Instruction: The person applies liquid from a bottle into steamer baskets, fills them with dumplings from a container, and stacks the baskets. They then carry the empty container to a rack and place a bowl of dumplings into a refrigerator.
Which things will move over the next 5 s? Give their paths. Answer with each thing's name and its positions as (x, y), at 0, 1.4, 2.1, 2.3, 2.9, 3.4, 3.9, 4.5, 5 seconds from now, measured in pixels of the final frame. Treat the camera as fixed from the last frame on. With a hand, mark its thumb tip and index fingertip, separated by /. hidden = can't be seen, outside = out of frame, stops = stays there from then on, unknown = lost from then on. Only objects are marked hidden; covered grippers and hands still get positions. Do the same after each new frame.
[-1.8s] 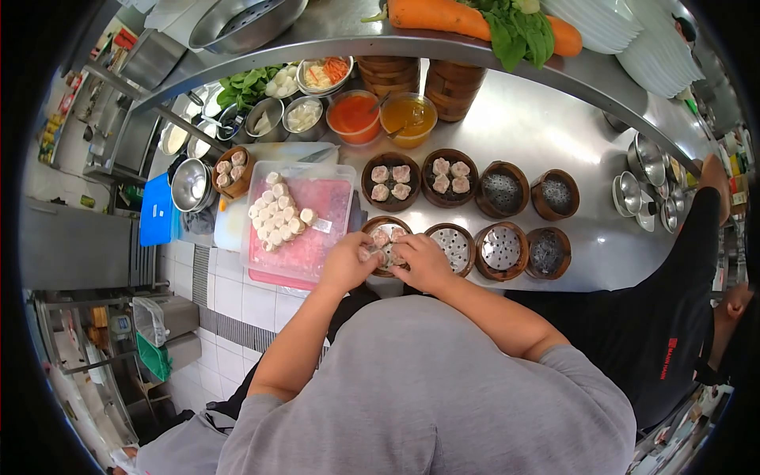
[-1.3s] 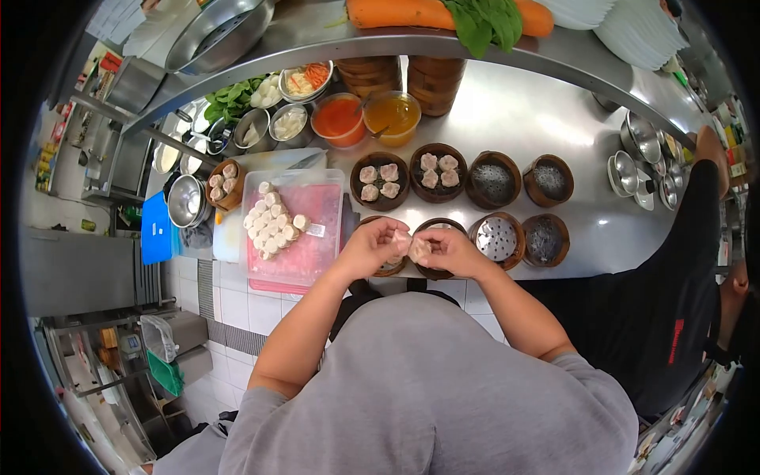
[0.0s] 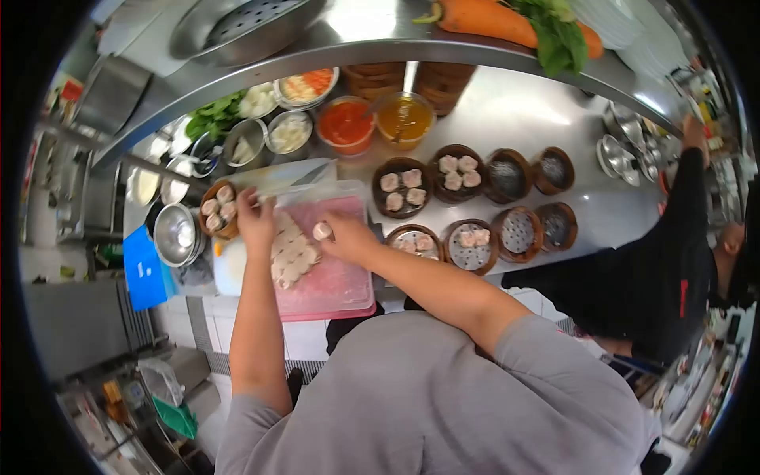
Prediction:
clump of raw dumplings: (291, 252) (291, 252) (282, 253) (279, 251) (307, 258) (313, 253) (292, 239) (291, 248) (291, 248)
clump of raw dumplings: hidden hidden hidden hidden hidden (344, 252) (324, 264) (332, 259) (352, 260)
left hand: (267, 193)/(259, 186) (386, 247)/(374, 233) (272, 273)/(264, 259) (263, 270)/(273, 259) (282, 264)/(294, 243) (306, 254)/(303, 239) (292, 243)/(273, 222) (317, 253)/(314, 234) (321, 262)/(321, 241)
right hand: (331, 237)/(323, 220) (464, 256)/(463, 238) (291, 250)/(298, 239) (293, 263)/(292, 238) (309, 250)/(319, 230) (337, 247)/(343, 231) (333, 264)/(329, 238) (337, 250)/(338, 234) (352, 242)/(346, 236)

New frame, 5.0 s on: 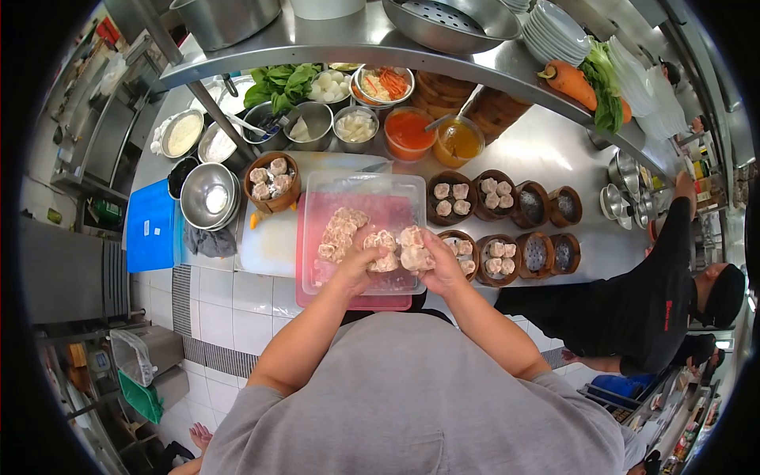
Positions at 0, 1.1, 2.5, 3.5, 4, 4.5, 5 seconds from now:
clump of raw dumplings: (414, 249) (502, 240) (516, 228) (535, 210) stops
clump of raw dumplings: (380, 251) (400, 236) (400, 236) (400, 236) (400, 236) (402, 236) (439, 233)
left hand: (386, 247)/(381, 229) (519, 242)/(516, 223) (540, 219)/(527, 201) (548, 206)/(547, 194) (527, 206)/(521, 187) (408, 245)/(394, 214) (433, 220)/(430, 206)
right hand: (421, 232)/(410, 227) (521, 250)/(517, 237) (552, 208)/(556, 191) (551, 212)/(553, 202) (546, 213)/(550, 201) (426, 245)/(419, 224) (452, 221)/(442, 210)

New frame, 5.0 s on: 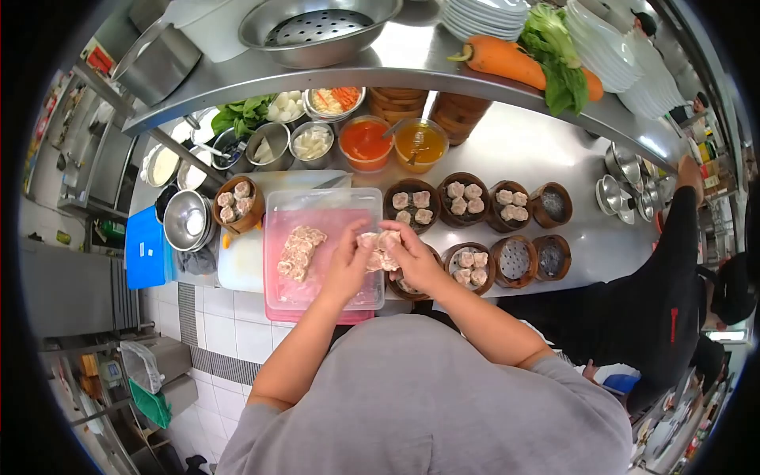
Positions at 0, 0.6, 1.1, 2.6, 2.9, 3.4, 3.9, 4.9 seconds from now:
clump of raw dumplings: (380, 249) (485, 256) (518, 266) (514, 270) (518, 269) (514, 257) stops
left hand: (369, 236)/(370, 222) (493, 251)/(491, 237) (525, 270)/(528, 253) (525, 279)/(526, 251) (522, 278)/(527, 259) (492, 245)/(484, 225) (309, 264)/(283, 245) (312, 264)/(296, 227)
right hand: (386, 237)/(380, 225) (496, 261)/(500, 240) (529, 277)/(528, 259) (523, 280)/(525, 261) (530, 281)/(533, 263) (524, 273)/(532, 260) (362, 255)/(366, 234) (334, 233)/(330, 224)

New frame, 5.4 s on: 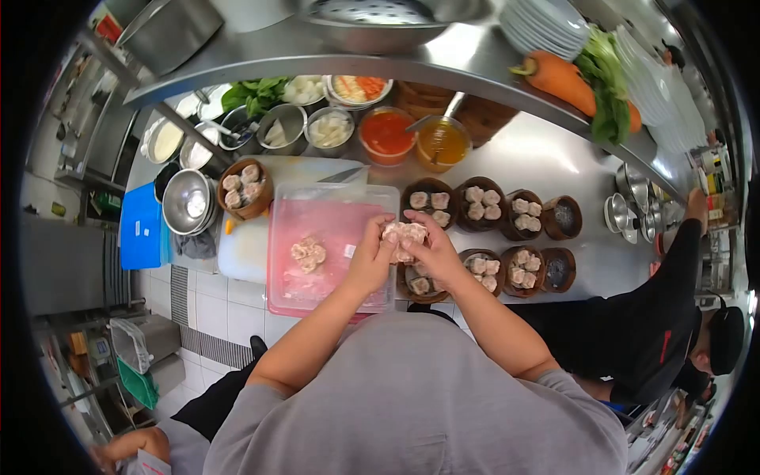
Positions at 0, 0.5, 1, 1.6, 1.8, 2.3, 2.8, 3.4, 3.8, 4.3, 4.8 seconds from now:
clump of raw dumplings: (404, 241) (503, 244) (523, 259) (509, 245) (504, 250) (526, 250) (512, 251) (527, 243) (550, 254) (578, 233) (570, 217)
left hand: (397, 233)/(392, 213) (485, 227)/(497, 227) (530, 271)/(533, 248) (525, 249)/(521, 237) (520, 255)/(515, 236) (533, 251)/(524, 223) (533, 256)/(520, 231) (537, 247)/(531, 223) (555, 251)/(555, 234) (562, 231)/(562, 218) (570, 228)/(572, 223)
right hand: (403, 238)/(405, 211) (534, 243)/(521, 219) (535, 275)/(532, 242) (557, 237)/(561, 226) (570, 210)/(575, 208) (549, 259)/(548, 234) (575, 213)/(581, 203) (568, 221)/(576, 212) (561, 262)/(556, 249) (576, 236)/(581, 230) (576, 227)/(585, 217)

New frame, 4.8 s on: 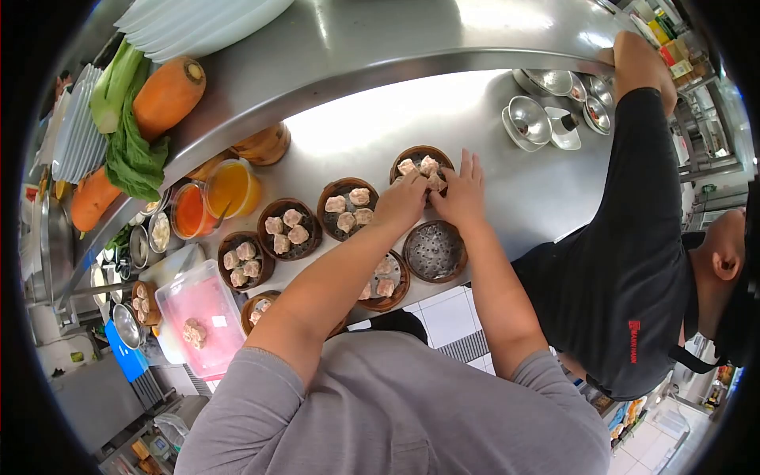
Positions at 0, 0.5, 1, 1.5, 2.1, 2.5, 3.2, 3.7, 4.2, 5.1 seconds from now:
clump of raw dumplings: (195, 332) (195, 332) (196, 333) (206, 329) (223, 317) (272, 288) (396, 286) (423, 270) (438, 242) (426, 265)
left hand: (423, 194)/(423, 187) (381, 234)/(376, 211) (195, 335)/(175, 320) (186, 328)/(190, 322) (196, 309)/(201, 304) (231, 283)/(242, 280) (390, 309)/(394, 282) (421, 294)/(422, 272) (433, 254)/(429, 231) (422, 262)/(421, 252)
right hand: (438, 186)/(448, 164) (430, 189)/(446, 158) (221, 345)/(213, 323) (192, 330)/(195, 323) (204, 303)/(206, 304) (283, 265)/(274, 269) (408, 304)/(400, 281) (432, 286)/(433, 267) (448, 251)/(459, 228) (444, 271)/(437, 255)

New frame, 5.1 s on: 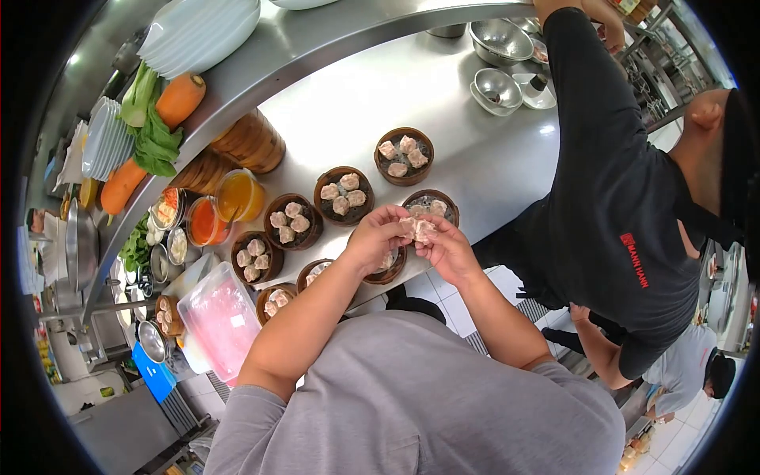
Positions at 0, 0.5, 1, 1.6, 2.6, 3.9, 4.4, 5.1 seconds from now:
bamboo steamer basket with light liner: (278, 304) (278, 304) (278, 304) (278, 304) (281, 311) (321, 292) (319, 289) (327, 291)
bamboo steamer basket with dark liner: (430, 215) (430, 215) (430, 215) (430, 215) (396, 235) (351, 261) stops
bamboo steamer basket with dark liner: (404, 156) (404, 156) (404, 156) (404, 156) (404, 156) (404, 156) (415, 167) (378, 244)
clump of raw dumplings: (417, 229) (420, 230) (434, 227) (429, 221) (418, 226) (396, 238) (396, 238) hidden
clump of raw dumplings: (403, 154) (403, 154) (403, 154) (403, 154) (403, 154) (403, 154) (413, 167) (374, 249)
left hand: (407, 221)/(406, 213) (412, 219)/(411, 213) (420, 241)/(418, 223) (417, 244)/(409, 225) (259, 311)/(251, 304) (291, 292)/(286, 288) (290, 290)/(287, 284) (294, 293)/(287, 278)
right hand: (429, 227)/(421, 214) (432, 226)/(425, 216) (445, 230)/(449, 212) (439, 234)/(439, 217) (433, 208)/(432, 202) (418, 186)/(420, 164) (417, 194)/(428, 181) (393, 278)/(403, 260)

